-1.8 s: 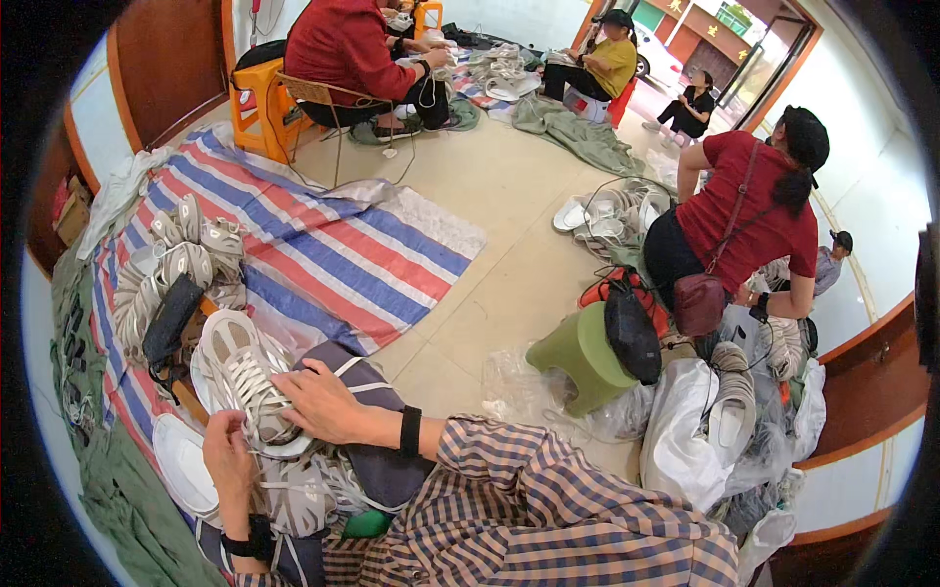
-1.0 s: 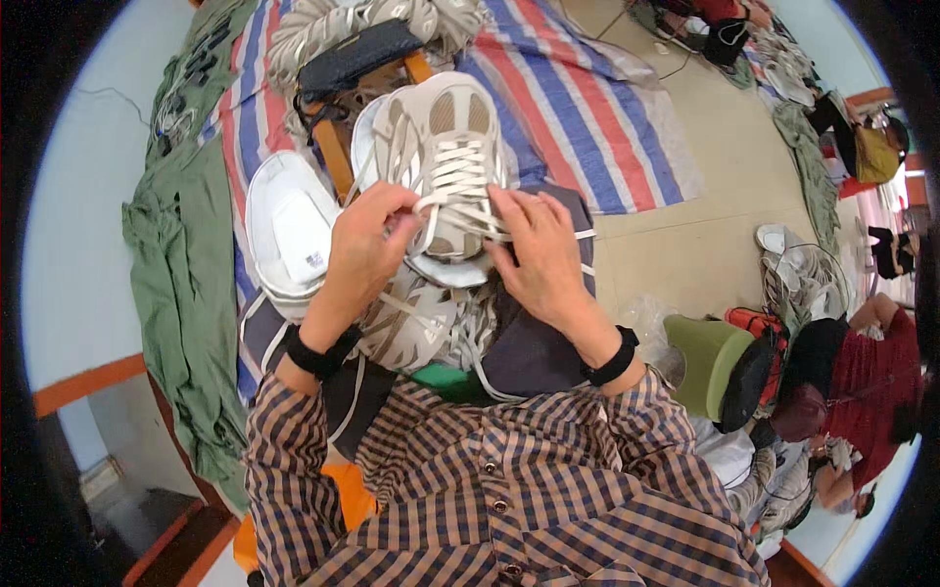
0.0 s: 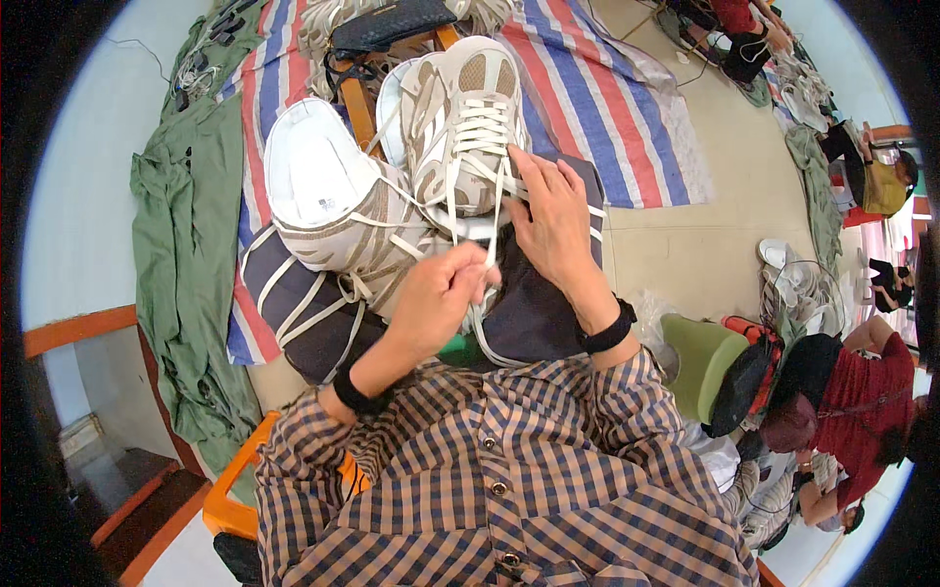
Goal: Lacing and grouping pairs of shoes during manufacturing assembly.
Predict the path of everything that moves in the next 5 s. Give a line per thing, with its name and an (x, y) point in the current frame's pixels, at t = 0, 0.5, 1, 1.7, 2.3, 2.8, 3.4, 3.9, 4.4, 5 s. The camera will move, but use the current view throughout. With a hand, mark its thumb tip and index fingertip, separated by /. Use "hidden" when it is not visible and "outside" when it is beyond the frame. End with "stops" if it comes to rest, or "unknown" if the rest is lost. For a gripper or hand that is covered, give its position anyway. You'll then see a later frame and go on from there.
beige and white sneaker upper: (480, 126) (478, 125) (483, 121) (482, 130) (464, 126) (461, 130) (447, 130) (451, 129) (524, 127) (492, 135)
white flat shoelace: (482, 150) (478, 153) (483, 138) (484, 134) (492, 151) (478, 154) (455, 150) (445, 139) (527, 128) (495, 139)
left hand: (479, 271)/(488, 280) (492, 341)/(499, 341) (445, 172)/(448, 155) (449, 120)/(451, 107) (442, 123)/(443, 112) (422, 111)/(422, 105) (419, 118)/(414, 109) (437, 130)/(433, 122) (519, 114)/(512, 115) (476, 127)/(472, 126)
right hand: (519, 201)/(518, 149) (520, 198)/(516, 149) (517, 196)/(520, 141) (512, 195)/(511, 160) (614, 231)/(617, 208) (731, 246)/(747, 228) (646, 246)/(646, 219) (456, 178)/(497, 131) (556, 166)/(552, 134) (522, 180)/(522, 147)

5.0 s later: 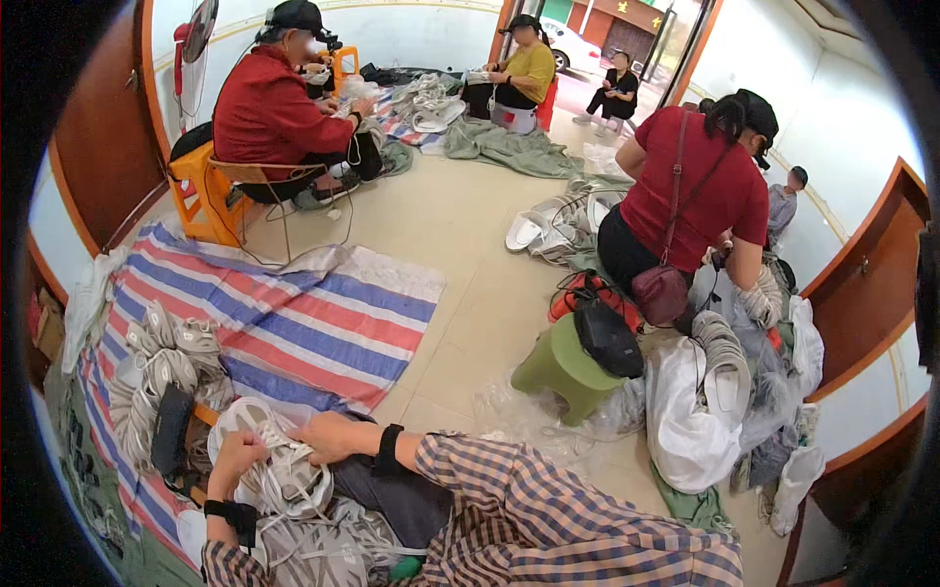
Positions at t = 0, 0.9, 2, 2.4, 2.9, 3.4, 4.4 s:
beige and white sneaker upper: (275, 452) (271, 448) (266, 444) (265, 454) (264, 442) (266, 442) (267, 431)
white flat shoelace: (279, 452) (279, 448) (267, 445) (274, 452) (268, 437) (270, 437) (273, 427)
left hand: (264, 456)/(263, 457) (260, 443)/(252, 435) (203, 457)/(204, 455) (268, 470)/(267, 466) (289, 475)/(285, 460) (292, 478)/(284, 462) (288, 451)/(260, 428)
right hand: (315, 458)/(295, 439) (308, 455)/(286, 431) (304, 453)/(286, 426) (304, 464)/(284, 436) (303, 454)/(284, 429) (306, 455)/(286, 428) (303, 442)/(290, 415)

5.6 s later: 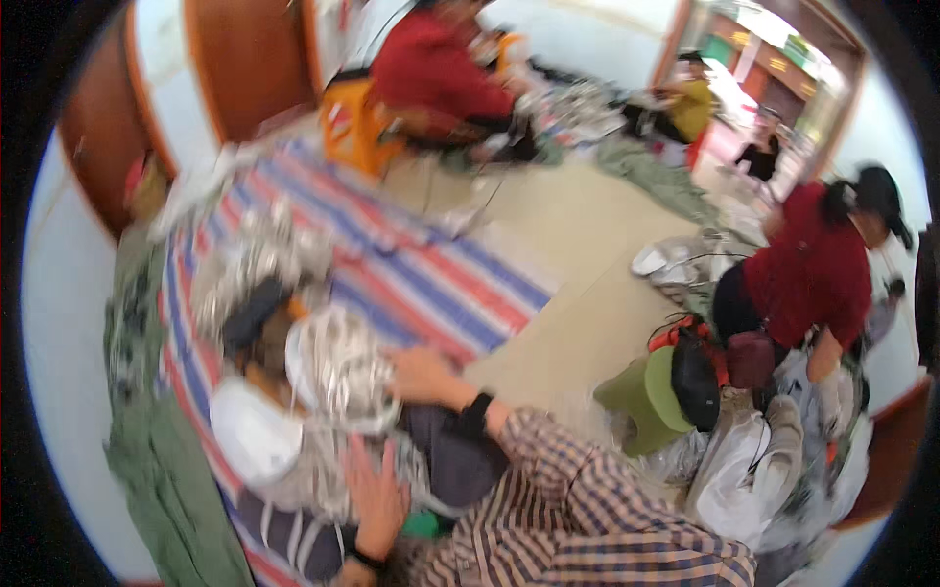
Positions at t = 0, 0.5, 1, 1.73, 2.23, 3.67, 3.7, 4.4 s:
white flat shoelace: (357, 367) (366, 348) (365, 348) (360, 350) stops
left hand: (406, 489)/(385, 448) (414, 472)/(393, 439) (368, 394)/(367, 389) (343, 375)/(364, 362) (360, 382)/(370, 361) (359, 405)/(368, 383) stops
right hand: (390, 384)/(385, 357) (400, 365)/(391, 336) (400, 369)/(385, 357) (394, 376)/(389, 373) (399, 389)/(381, 359) (412, 416)/(405, 409) stops

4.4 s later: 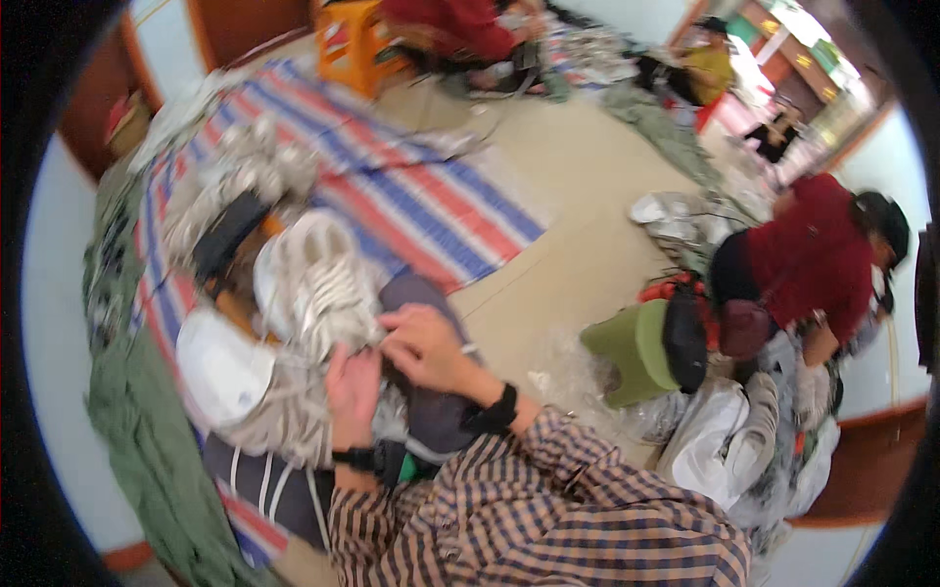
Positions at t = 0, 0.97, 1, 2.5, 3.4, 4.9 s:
beige and white sneaker upper: (332, 285) (336, 283) (336, 282) (335, 290) (343, 300) (311, 280)
white flat shoelace: (336, 291) (338, 293) (338, 292) (343, 297) (351, 307) (318, 292)
left hand: (339, 345)/(350, 320) (348, 339)/(355, 318) (348, 338)/(355, 317) (314, 353)/(303, 342) (320, 363)/(305, 338) (314, 355)/(301, 325)
right hand: (392, 349)/(390, 344) (369, 317)/(361, 302) (369, 316)/(361, 300) (392, 313)/(372, 286) (394, 316)/(397, 303) (339, 306)/(344, 304)

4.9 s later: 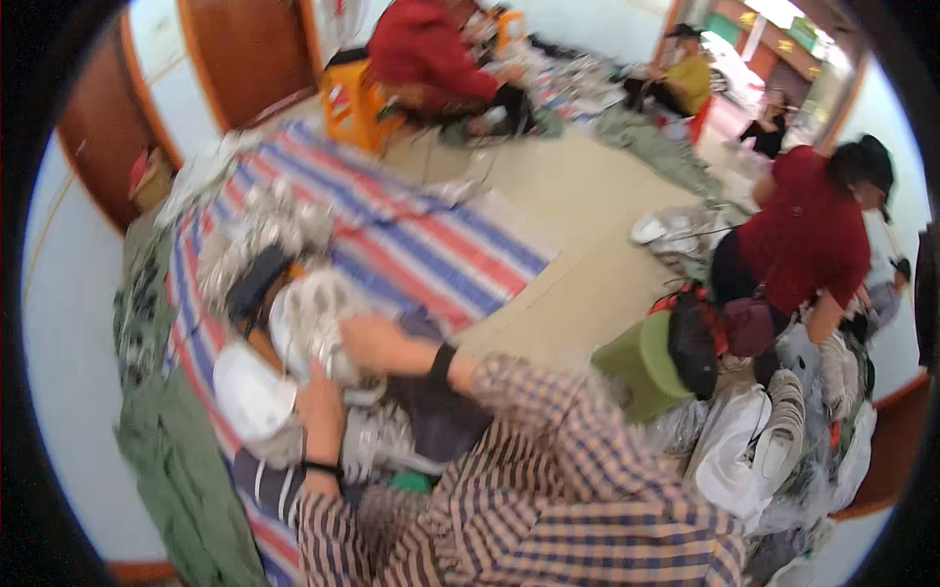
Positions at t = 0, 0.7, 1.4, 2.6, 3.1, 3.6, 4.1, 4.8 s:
beige and white sneaker upper: (326, 323) (339, 335) (347, 324) (324, 346) (323, 330) (324, 329) (324, 332) (317, 333)
white flat shoelace: (332, 332) (342, 339) (351, 326) (330, 351) (323, 333) (325, 331) (325, 334) (317, 335)
left hand: (332, 388)/(320, 363) (331, 386)/(313, 366) (341, 376)/(327, 346) (301, 401)/(293, 383) (308, 367)/(300, 345) (312, 363)/(303, 347) (311, 368)/(299, 344) (315, 370)/(306, 351)
right hand: (351, 343)/(356, 342) (337, 288)/(337, 307) (377, 317)/(373, 307) (346, 376)/(337, 339) (357, 356)/(359, 311) (359, 358)/(356, 313) (359, 356)/(352, 315) (357, 356)/(339, 327)

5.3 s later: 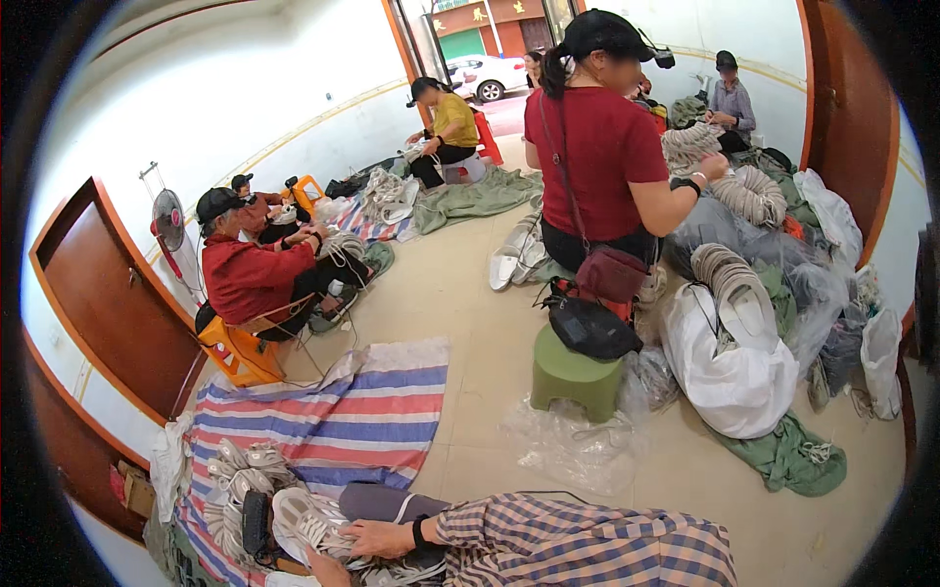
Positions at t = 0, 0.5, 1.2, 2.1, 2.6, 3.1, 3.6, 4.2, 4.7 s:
white flat shoelace: (313, 530) (332, 526) (323, 525) (305, 517) (327, 519) (324, 519) (320, 519) (313, 513) (321, 521)
left hand: (327, 556)/(326, 557) (340, 556)/(321, 545) (333, 549)/(316, 545) (326, 558)/(318, 559) (348, 562)/(320, 553) (338, 549)/(316, 535) (341, 551)/(333, 543) (359, 579)/(332, 564) outside/(337, 574)
right hand: (369, 555)/(351, 556) (394, 560)/(379, 562) (358, 525)/(340, 517) (339, 500)/(342, 494) (357, 514)/(352, 503) (359, 522)/(354, 507) (358, 522)/(352, 506) (378, 527)/(357, 522) (339, 518)/(345, 520)

